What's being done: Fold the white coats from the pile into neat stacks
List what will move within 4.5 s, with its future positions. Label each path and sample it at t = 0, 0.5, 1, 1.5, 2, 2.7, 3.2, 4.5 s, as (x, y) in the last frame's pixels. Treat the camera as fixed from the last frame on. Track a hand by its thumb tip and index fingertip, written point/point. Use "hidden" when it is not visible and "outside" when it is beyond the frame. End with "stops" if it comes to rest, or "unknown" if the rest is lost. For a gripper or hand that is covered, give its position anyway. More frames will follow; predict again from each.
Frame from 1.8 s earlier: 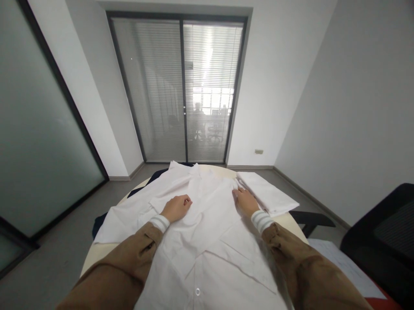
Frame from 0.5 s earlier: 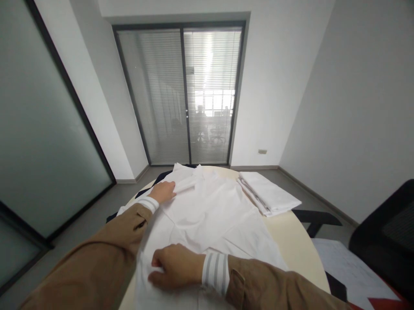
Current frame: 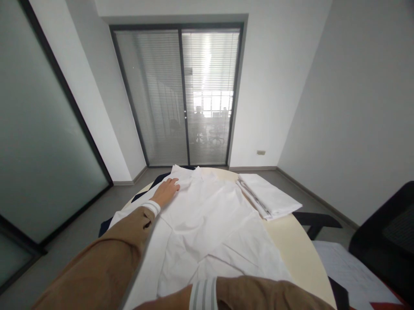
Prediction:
left hand: (174, 190)/(179, 189) (177, 186)/(177, 178) (168, 183)/(165, 179) (163, 180)/(165, 176) (164, 186)/(164, 180) (194, 232)/(190, 223) (195, 258)/(186, 262) (159, 197)/(157, 200)

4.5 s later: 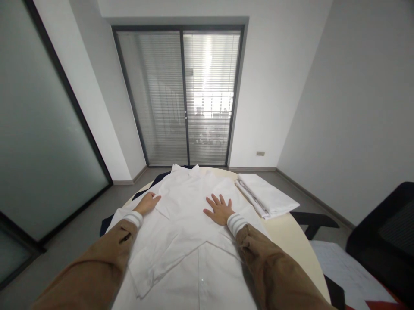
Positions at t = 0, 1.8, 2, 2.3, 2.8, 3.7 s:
white button-up coat: (204, 236) (197, 230) (197, 230) (193, 228) (193, 229) (192, 234)
left hand: (160, 196)/(157, 198) (169, 181)/(169, 179) (167, 179)/(170, 175) (173, 178)/(175, 171) (173, 184)/(173, 170) (174, 214)/(170, 213)
right hand: (204, 210)/(207, 199) (177, 205)/(180, 193) (176, 206)/(179, 189) (173, 199)/(178, 188) (176, 197)/(176, 187) (181, 189)/(182, 186)

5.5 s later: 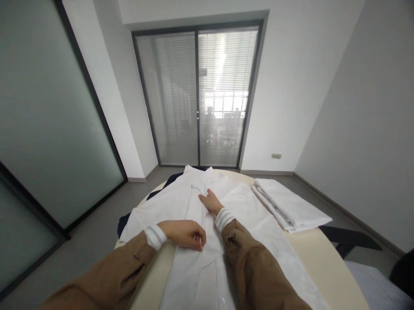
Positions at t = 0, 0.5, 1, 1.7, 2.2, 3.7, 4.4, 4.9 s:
white button-up coat: (213, 243) (213, 236) (214, 238) (221, 258) (225, 243) (225, 251) (229, 253) (229, 252)
left hand: (199, 253)/(201, 253) (203, 253)/(205, 253) (203, 254)/(205, 252) (206, 245)/(205, 242) (205, 235)/(202, 234) (199, 232)/(214, 224) (209, 218)/(212, 211) (208, 228)/(209, 206)

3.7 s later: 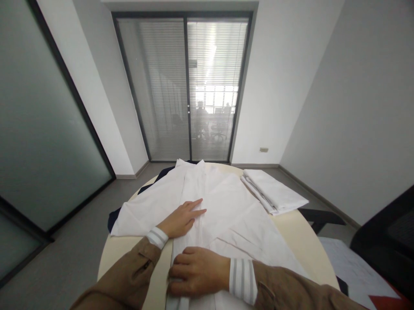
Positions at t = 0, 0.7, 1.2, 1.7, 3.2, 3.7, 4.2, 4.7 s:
left hand: (192, 220)/(207, 211) (202, 206)/(205, 200) (200, 216)/(201, 195) (202, 216)/(202, 198) (214, 218)/(208, 201) (214, 219)/(209, 202) (215, 220)/(212, 204) (220, 213)/(222, 199)
right hand: (172, 288)/(177, 285) (179, 290)/(187, 286) unknown

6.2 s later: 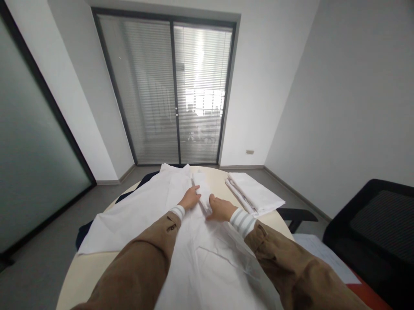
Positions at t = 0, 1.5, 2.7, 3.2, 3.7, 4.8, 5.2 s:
white button-up coat: (204, 241) (192, 250) (190, 247) (205, 244) (202, 232) (204, 225) (205, 232)
left hand: (201, 194)/(200, 186) (188, 224)/(200, 216) (189, 223)/(194, 212) (199, 239)/(205, 220) (198, 238)/(204, 217) stops
right hand: (208, 221)/(210, 202) (194, 235)/(194, 235) (199, 242)/(192, 223) (216, 204)/(214, 202) unknown

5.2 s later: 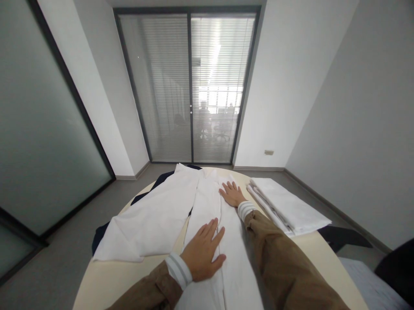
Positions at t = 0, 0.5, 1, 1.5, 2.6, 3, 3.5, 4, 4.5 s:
white button-up coat: (226, 243) (226, 243) (226, 243) (226, 243) (230, 267) (232, 269) (233, 270) (236, 271) (236, 268)
left hand: (222, 259)/(225, 230) (223, 259)/(226, 231) (229, 242)/(227, 221) outside outside outside outside outside (243, 298)/(246, 257)
right hand: (221, 190)/(224, 184) (225, 190)/(230, 184) (228, 222)/(227, 209) (232, 227)/(228, 214) (235, 228)/(229, 215) (234, 229)/(229, 215) (233, 232)/(229, 215) (233, 230)/(227, 214) (231, 225)/(227, 213)

